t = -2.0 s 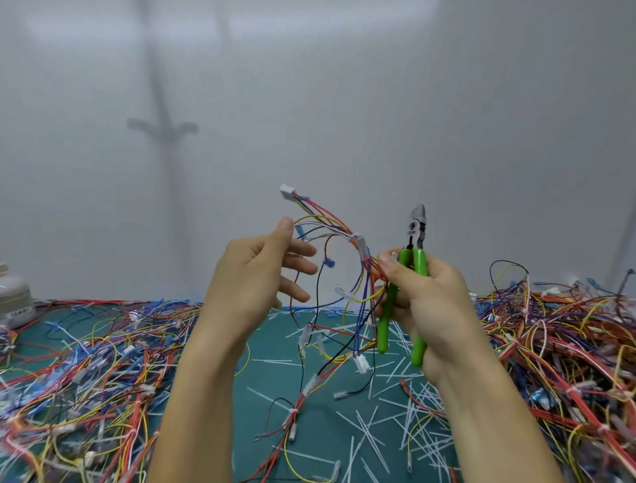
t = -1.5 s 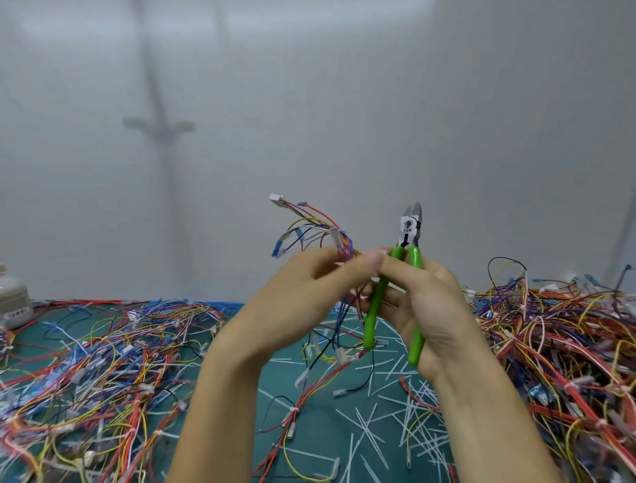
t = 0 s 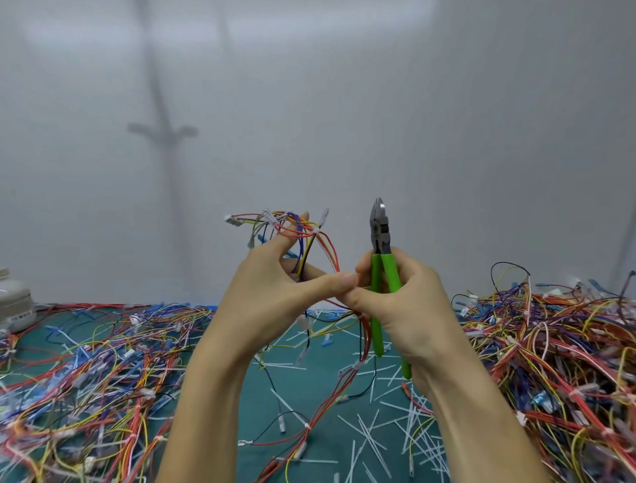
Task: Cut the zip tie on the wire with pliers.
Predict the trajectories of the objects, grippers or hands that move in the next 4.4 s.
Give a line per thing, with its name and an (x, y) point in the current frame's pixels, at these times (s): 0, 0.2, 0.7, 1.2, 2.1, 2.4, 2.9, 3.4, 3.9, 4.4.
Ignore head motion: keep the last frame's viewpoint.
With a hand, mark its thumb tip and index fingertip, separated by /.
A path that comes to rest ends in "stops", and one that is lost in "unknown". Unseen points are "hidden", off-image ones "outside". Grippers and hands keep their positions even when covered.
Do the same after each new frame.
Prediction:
green-handled cutting pliers: (383, 259) (378, 258) (384, 268) (401, 268) (348, 262) (325, 278) (330, 284) (330, 281) (326, 282) (338, 296)
multicolored wire harness: (326, 259) (322, 256) (320, 260) (323, 266) (297, 261) (297, 262) (305, 263) (305, 261) (302, 260) (305, 265)
left hand: (357, 279)/(319, 209) (348, 271)/(317, 226) (337, 283)/(330, 211) (342, 279)/(334, 250) (306, 267)/(297, 250) (307, 268)/(299, 250) (318, 272)/(308, 249) (316, 271)/(309, 242) (313, 270)/(309, 238) (317, 273)/(310, 247)
right hand: (333, 287)/(357, 274) (326, 285)/(349, 276) (336, 260)/(352, 269) (350, 272)/(367, 271) (355, 259)/(342, 305) (330, 278)/(339, 328) (336, 285)/(351, 334) (334, 283)/(342, 332) (330, 281)/(341, 335) (337, 286)/(350, 342)

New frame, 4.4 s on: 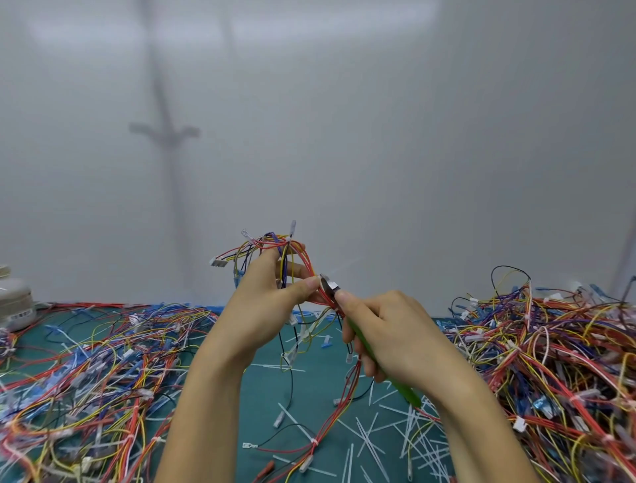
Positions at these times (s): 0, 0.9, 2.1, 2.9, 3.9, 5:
green-handled cutting pliers: (338, 299) (355, 309) (401, 270) (377, 274) (346, 289) (340, 273)
multicolored wire harness: (305, 267) (307, 268) (346, 268) (349, 304) (327, 289) (329, 284)
left hand: (316, 275)/(310, 249) (317, 274)/(310, 252) (306, 253)/(320, 254) (353, 255)/(350, 275) (316, 261)/(324, 264) (318, 257)/(334, 256)
right hand: (337, 289)/(349, 344) (348, 272)/(340, 328) (366, 264)/(365, 277) (342, 278)/(346, 274) (325, 276)/(336, 317) (335, 275)/(353, 327)

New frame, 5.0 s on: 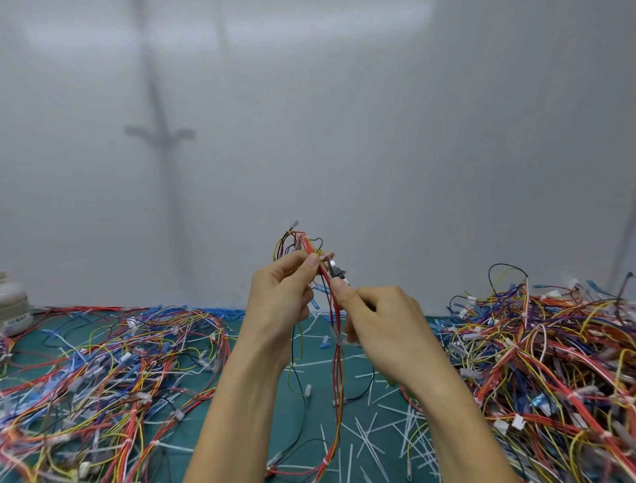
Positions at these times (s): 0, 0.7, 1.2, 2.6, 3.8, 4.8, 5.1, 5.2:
green-handled cutting pliers: (337, 273) (340, 275) (344, 278) (346, 284) stops
left hand: (315, 257)/(331, 256) (322, 258)/(339, 258) (330, 261)/(348, 261) (328, 264)/(341, 268) (328, 268)/(341, 276) (326, 267)/(338, 269) (326, 264)/(341, 265) (325, 263)/(342, 264)
right hand: (332, 275)/(350, 327) (334, 275)/(354, 328) (335, 277)/(356, 327) (337, 284)/(370, 330) (336, 287)/(368, 334) (335, 283)/(354, 337) stops

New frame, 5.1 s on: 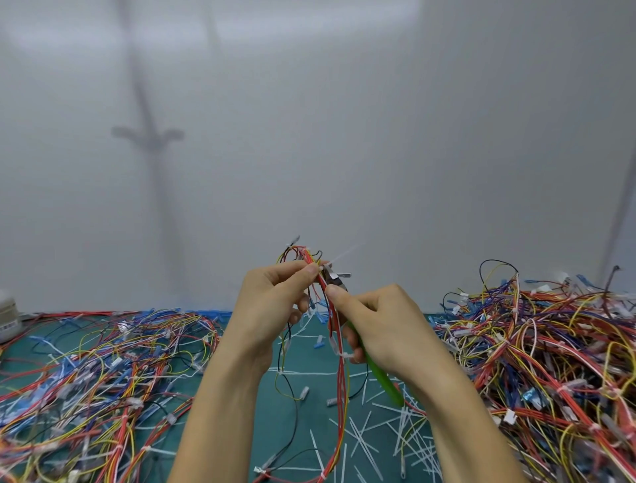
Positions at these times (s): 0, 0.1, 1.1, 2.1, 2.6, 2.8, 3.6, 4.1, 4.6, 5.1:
green-handled cutting pliers: (336, 282) (335, 283) (353, 292) (383, 272) (381, 278) (368, 294) (331, 303) (325, 269) (315, 273) (318, 272)
multicolored wire harness: (324, 289) (323, 290) (325, 293) (349, 304) (351, 308) (336, 313) (309, 312) (312, 308) (313, 304) (316, 304)
left hand: (316, 264)/(331, 264) (314, 263)/(331, 264) (305, 263)/(320, 262) (306, 350)/(286, 313) (301, 342)/(299, 348) (280, 293)/(292, 319) (296, 280)/(307, 281) (293, 264)/(306, 262) (302, 259)/(316, 255) (308, 259)/(319, 257)
right hand: (326, 281)/(346, 335) (325, 280)/(345, 334) (322, 300)/(327, 308) (352, 272)/(350, 277) (352, 281)/(350, 285) (342, 300)/(342, 306) (312, 306)/(319, 317) (324, 268)/(327, 314) (322, 269)/(328, 316) (321, 267)/(332, 316)

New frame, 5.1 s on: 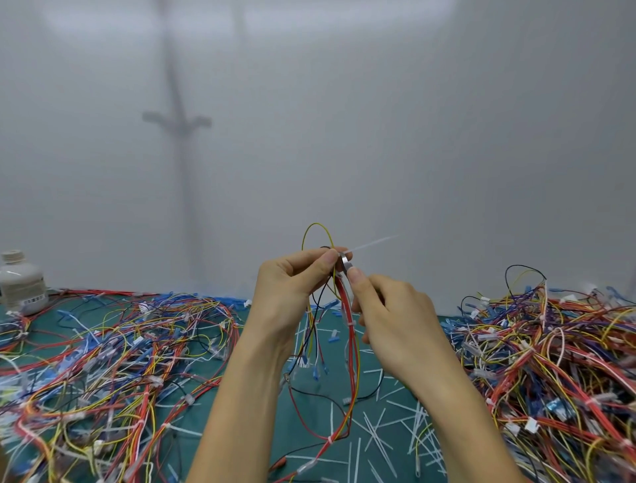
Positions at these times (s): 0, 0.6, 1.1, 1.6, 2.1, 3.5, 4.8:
green-handled cutting pliers: (346, 265) (351, 271) (375, 297) (393, 282) (385, 289) (341, 280) (369, 298)
multicolored wire harness: (341, 297) (343, 300) (343, 305) (365, 314) (358, 313) (332, 295) (338, 287)
left hand: (335, 252)/(346, 250) (338, 258)/(351, 256) (310, 254)/(320, 259) (288, 284)/(276, 290) (364, 290)/(359, 297) (329, 269)/(321, 264) (336, 267)/(320, 236)
right hand: (350, 260)/(356, 311) (352, 263)/(360, 314) (338, 288)/(350, 316) (357, 274)/(364, 290) (355, 273)/(350, 282) (341, 277)/(350, 327) (332, 311)/(337, 315)

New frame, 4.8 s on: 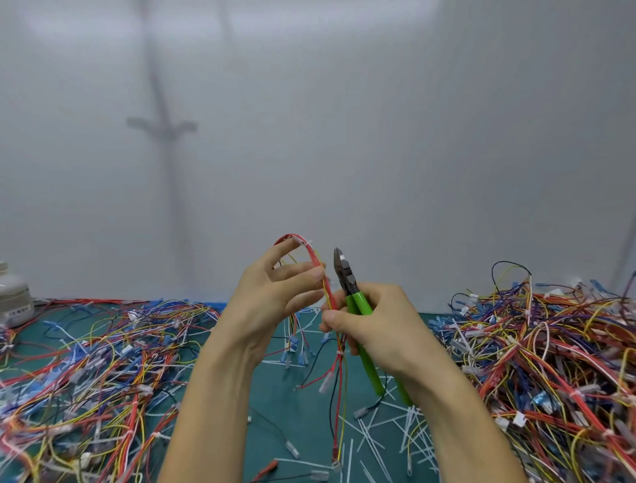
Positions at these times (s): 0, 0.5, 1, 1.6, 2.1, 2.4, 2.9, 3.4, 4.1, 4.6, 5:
green-handled cutting pliers: (356, 299) (384, 281) (384, 293) (350, 301) (343, 305) (344, 308) (346, 310) (389, 375) (375, 412) stops
multicolored wire harness: (325, 289) (340, 292) (322, 286) (294, 264) (297, 262) (298, 261) (300, 262) (266, 282) (288, 283) (345, 307) (323, 325)
left hand: (322, 269)/(307, 238) (360, 321)/(358, 305) (341, 296)/(337, 292) (312, 266)/(307, 265) (316, 266)/(313, 266) (317, 266)/(314, 266) (322, 268)/(319, 265) (287, 270)/(297, 289) (292, 297)/(309, 267) (332, 349)/(357, 343) (322, 277)/(326, 273)
right hand: (319, 313)/(324, 317) (346, 273)/(350, 282) (348, 297)/(352, 301) (343, 277)/(344, 337) (338, 278)/(340, 341) (338, 281)/(338, 343) (337, 279)/(339, 342) (352, 357)/(375, 354) (352, 326)/(347, 332) (333, 288)/(322, 306) (315, 386)/(312, 374)

